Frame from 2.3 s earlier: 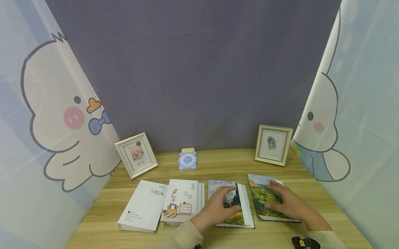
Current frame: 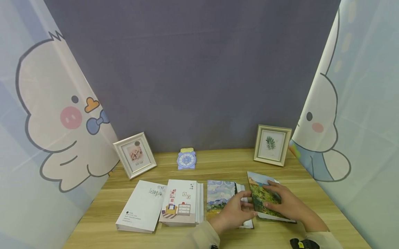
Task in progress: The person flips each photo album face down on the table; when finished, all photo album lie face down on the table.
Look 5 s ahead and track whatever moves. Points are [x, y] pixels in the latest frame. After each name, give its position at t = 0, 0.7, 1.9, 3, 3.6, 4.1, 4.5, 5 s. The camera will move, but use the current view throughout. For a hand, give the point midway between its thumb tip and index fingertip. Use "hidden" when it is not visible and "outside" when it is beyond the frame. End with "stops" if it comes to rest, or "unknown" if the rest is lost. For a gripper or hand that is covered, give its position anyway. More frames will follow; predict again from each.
green coastal landscape photo album: [270, 196] [266, 194] [258, 190] [263, 189] [267, 190] [269, 192] [271, 194] [269, 197]
left hand: [257, 206] [255, 202] [258, 198] [263, 199] [266, 200] [268, 205] [270, 211] [271, 216]
right hand: [265, 199] [265, 194] [265, 188] [273, 184] [278, 182] [281, 183] [282, 184] [282, 188]

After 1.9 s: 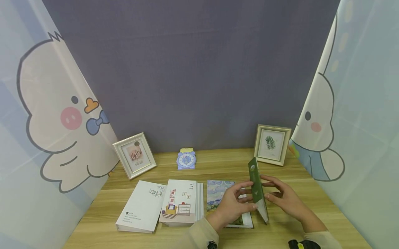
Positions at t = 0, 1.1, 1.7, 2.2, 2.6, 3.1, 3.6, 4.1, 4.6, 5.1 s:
green coastal landscape photo album: [258, 190] [262, 188] [267, 190] [269, 192] [271, 194] [269, 197] [270, 198] [272, 199] stops
left hand: [258, 198] [263, 198] [266, 200] [267, 204] [270, 211] [271, 216] [271, 220] [270, 224] stops
right hand: [265, 188] [273, 184] [278, 182] [280, 183] [282, 184] [282, 187] [283, 190] [287, 192] [287, 194] [288, 196]

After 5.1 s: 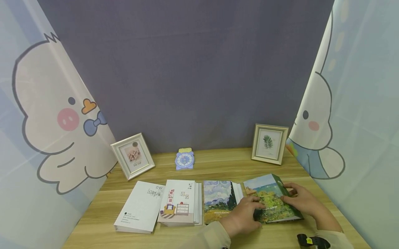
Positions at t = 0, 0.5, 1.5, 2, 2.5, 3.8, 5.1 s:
left hand: [269, 223] [268, 222] [269, 219] [257, 209] [241, 200] [210, 196] [207, 206]
right hand: [285, 194] [286, 197] [286, 195] [280, 191] [271, 191] [243, 196] [231, 209]

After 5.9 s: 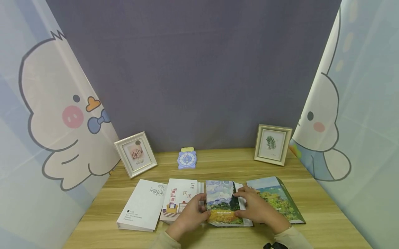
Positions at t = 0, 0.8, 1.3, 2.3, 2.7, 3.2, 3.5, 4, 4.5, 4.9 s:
left hand: [209, 208] [209, 204] [209, 198] [211, 198] [211, 197] [213, 200] [215, 202] [216, 205] stops
right hand: [233, 209] [233, 208] [231, 206] [230, 205] [229, 205] [228, 204] [227, 203] [227, 200] [228, 199] [230, 198]

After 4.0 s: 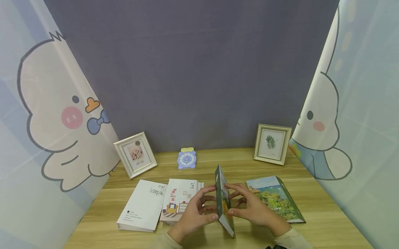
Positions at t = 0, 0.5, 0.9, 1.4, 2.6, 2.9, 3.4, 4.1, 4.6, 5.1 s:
left hand: [216, 205] [217, 205] [218, 207] [219, 207] [221, 213] stops
right hand: [227, 200] [228, 199] [229, 198] [231, 195] [239, 189] [241, 189] [241, 190] [243, 193] [244, 195] [245, 199]

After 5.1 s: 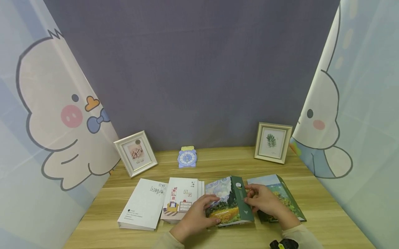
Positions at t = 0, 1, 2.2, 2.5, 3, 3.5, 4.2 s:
left hand: [221, 214] [220, 216] [219, 212] [211, 206] [196, 202] [179, 196] [166, 193]
right hand: [246, 198] [244, 205] [239, 202] [232, 199] [218, 197] [205, 202] [192, 209]

